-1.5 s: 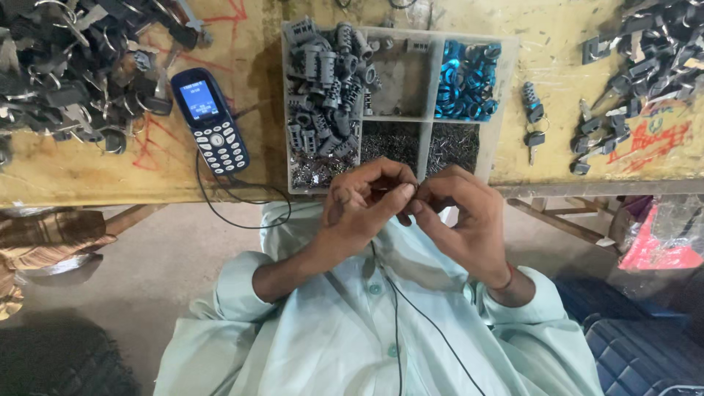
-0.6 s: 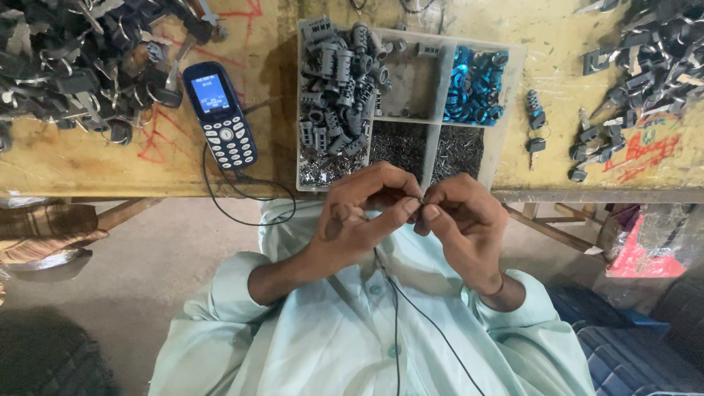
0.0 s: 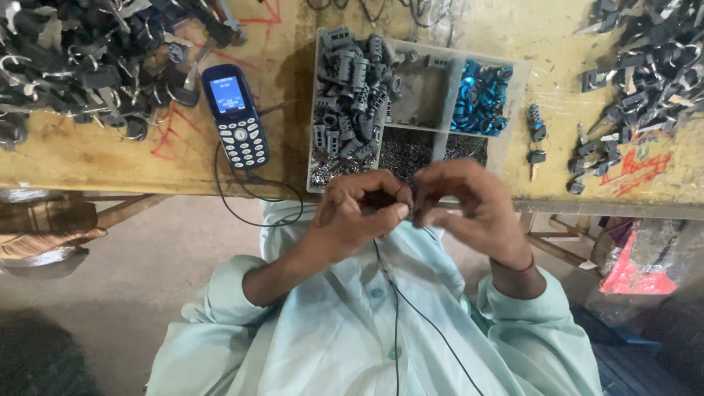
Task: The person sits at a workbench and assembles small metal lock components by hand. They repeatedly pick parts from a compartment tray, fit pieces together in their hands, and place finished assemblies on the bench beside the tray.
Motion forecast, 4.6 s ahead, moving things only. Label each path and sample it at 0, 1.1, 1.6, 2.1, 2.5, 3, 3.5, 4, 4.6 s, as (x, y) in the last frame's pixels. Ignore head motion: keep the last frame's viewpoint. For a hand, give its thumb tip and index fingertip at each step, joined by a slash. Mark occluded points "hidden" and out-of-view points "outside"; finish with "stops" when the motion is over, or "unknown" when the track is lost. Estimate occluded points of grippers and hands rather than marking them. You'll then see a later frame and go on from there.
blue-capped lock cylinder with keys: (537, 133) (537, 133) (537, 133) (537, 133) (537, 133) (537, 133) (537, 133) (557, 159) (416, 167)
grey lock cylinder with blue cap: (419, 200) (424, 193) (421, 196) (419, 198) (426, 188) (437, 197) (428, 200) (431, 191) (414, 190)
left hand: (402, 212)/(405, 203) (416, 197)/(408, 195) (420, 198)/(409, 197) (417, 205)/(420, 191) (413, 209)/(427, 193) (417, 214)/(422, 207) (428, 206)/(438, 180) (425, 198)/(438, 177) (417, 206)/(422, 182)
right hand: (420, 197)/(424, 170) (440, 191)/(429, 175) (448, 197)/(435, 182) (469, 125)/(473, 112) (471, 156)/(460, 139) (452, 198)/(449, 188) (434, 189)/(438, 179) (544, 164)/(562, 159) (416, 227)/(440, 190)

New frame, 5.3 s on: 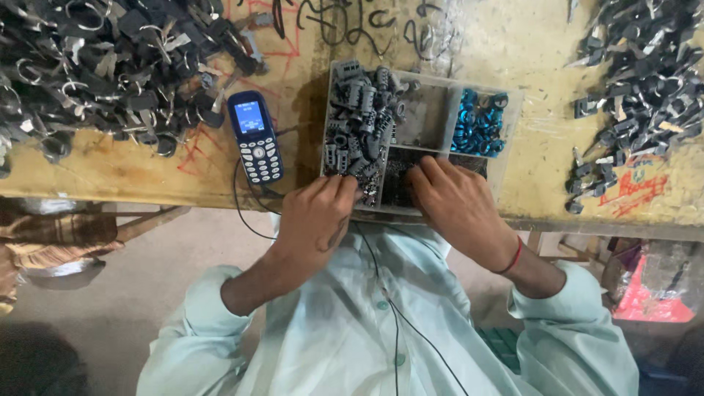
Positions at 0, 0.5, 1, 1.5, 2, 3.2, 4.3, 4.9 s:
left hand: (351, 202)/(348, 196) (350, 208)/(352, 190) (355, 204)/(357, 193) (400, 202)/(399, 190) (421, 212)/(425, 196) (431, 212)/(432, 205) (402, 237)/(406, 235) (410, 215)/(407, 215)
right hand: (416, 194)/(420, 184) (423, 190)/(421, 178) (420, 191)/(424, 182) (431, 207)/(429, 203) (436, 219)/(438, 217) (445, 219)/(451, 209) (427, 177)/(430, 165) (422, 215)/(422, 197)

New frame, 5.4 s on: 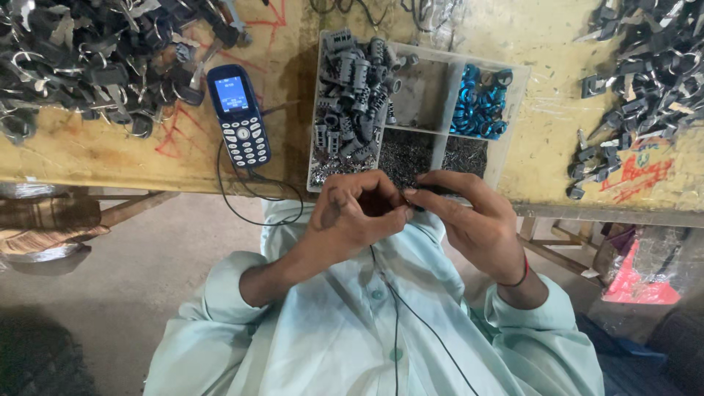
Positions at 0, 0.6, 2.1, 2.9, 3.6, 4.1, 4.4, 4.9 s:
grey lock cylinder with blue cap: (411, 201) (405, 203) (413, 210) (425, 206) (434, 211) (536, 131) stops
black-headed keys on a ring: hidden hidden hidden (524, 198) (453, 204) (546, 157) stops
left hand: (407, 212)/(398, 211) (407, 212)/(410, 198) (414, 222)/(437, 201) (423, 212)/(445, 190) (414, 224)/(427, 179) (346, 189)/(344, 179) (348, 186)/(345, 180) (393, 189)/(397, 177)
right hand: (431, 211)/(416, 193) (461, 131)/(460, 118) (427, 218)/(429, 190) (506, 185)/(502, 179) (482, 197)/(493, 147) (414, 181)/(421, 171) (410, 180)/(418, 172) (418, 177)/(419, 169)

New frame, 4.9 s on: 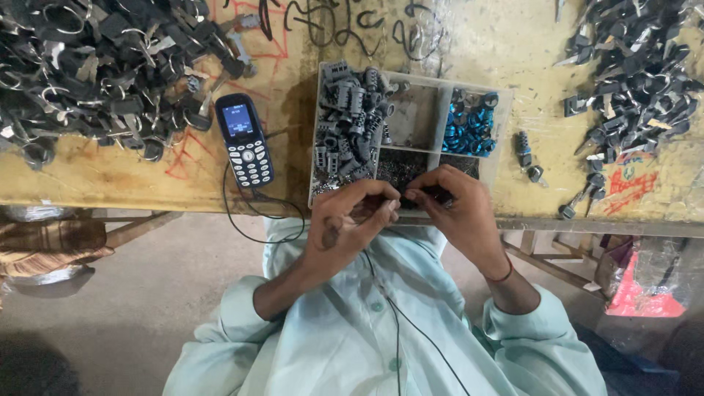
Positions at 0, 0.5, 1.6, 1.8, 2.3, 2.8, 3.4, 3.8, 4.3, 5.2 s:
left hand: (390, 206)/(394, 195) (397, 199)/(401, 192) (394, 217)/(410, 200) (393, 219)/(412, 200) (401, 219)/(406, 203) (398, 221)/(403, 209) (402, 218)/(405, 210) (407, 220)/(410, 212) (408, 223)/(414, 218) (393, 239)/(400, 235)
right hand: (414, 195)/(415, 187) (423, 187)/(422, 191) (420, 208)/(418, 211) (421, 210)/(418, 211) (422, 213)/(431, 206) (412, 215)/(422, 192) (459, 194)/(462, 190) (469, 193)/(472, 187) (424, 233)/(428, 221) (406, 246)/(409, 235)

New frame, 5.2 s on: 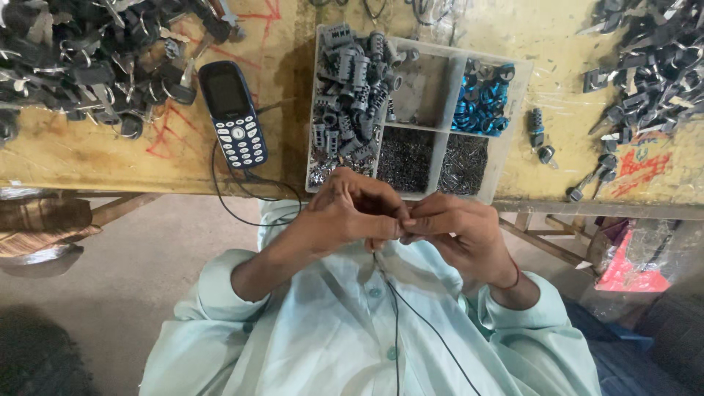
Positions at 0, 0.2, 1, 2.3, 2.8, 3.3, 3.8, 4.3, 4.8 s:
grey lock cylinder with blue cap: (537, 128) (537, 128) (537, 128) (537, 128) (537, 128) (537, 128) (537, 128) (411, 175) hidden
black-headed keys on a ring: (546, 154) (546, 154) (546, 154) (546, 154) (546, 154) (546, 154) (546, 154) (452, 191) hidden
grey lock cylinder with blue cap: hidden hidden hidden (415, 193) (425, 216) (433, 200) (433, 215) (430, 204) hidden
left hand: (398, 226)/(405, 222) (395, 224)/(399, 214) (388, 216)/(392, 210) (414, 209)/(410, 199) (418, 226)/(425, 216) (410, 218)/(412, 208) (426, 216)/(436, 199) (422, 211)/(433, 191) (376, 217)/(379, 206)
right hand: (410, 232)/(414, 222) (410, 229)/(414, 220) (429, 137)/(431, 118) (432, 207)/(429, 191) (495, 83)/(498, 78) (443, 205)/(448, 198) (522, 179)/(544, 156) (445, 200)/(483, 195) (478, 157)/(503, 109)

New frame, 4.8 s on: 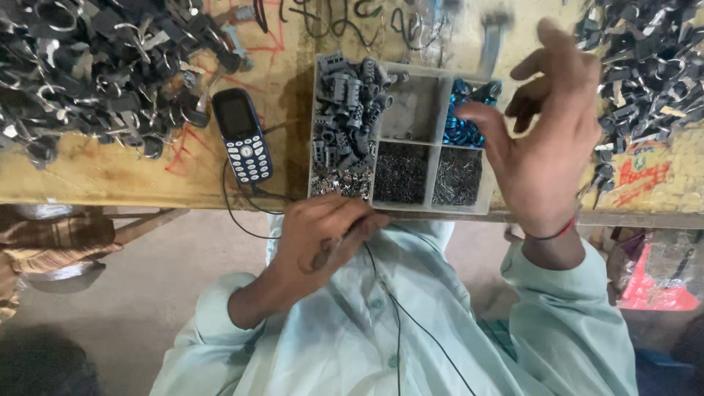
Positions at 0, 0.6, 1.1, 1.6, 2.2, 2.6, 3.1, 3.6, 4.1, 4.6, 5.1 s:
grey slotted lock cylinder: hidden hidden hidden hidden hidden hidden hidden hidden (412, 198) (400, 203) (400, 265)
left hand: (370, 225)/(373, 214) (355, 205)/(354, 196) (406, 203)/(412, 190) (398, 213)/(399, 204) (406, 210)/(406, 201) (417, 200)/(423, 197) (403, 218)/(411, 210) (390, 212)/(394, 207) (398, 207)/(393, 206) (401, 206)/(392, 202) (392, 278)/(389, 268)
right hand: (459, 164)/(477, 119) (406, 188)/(408, 177) (427, 198)/(420, 197) (421, 205)/(424, 187) (459, 188)/(464, 178) (429, 210)/(435, 201) (426, 219)/(422, 213) (405, 140)/(402, 117) (421, 200)/(415, 182) (419, 210)/(406, 194) (290, 120)/(280, 111)

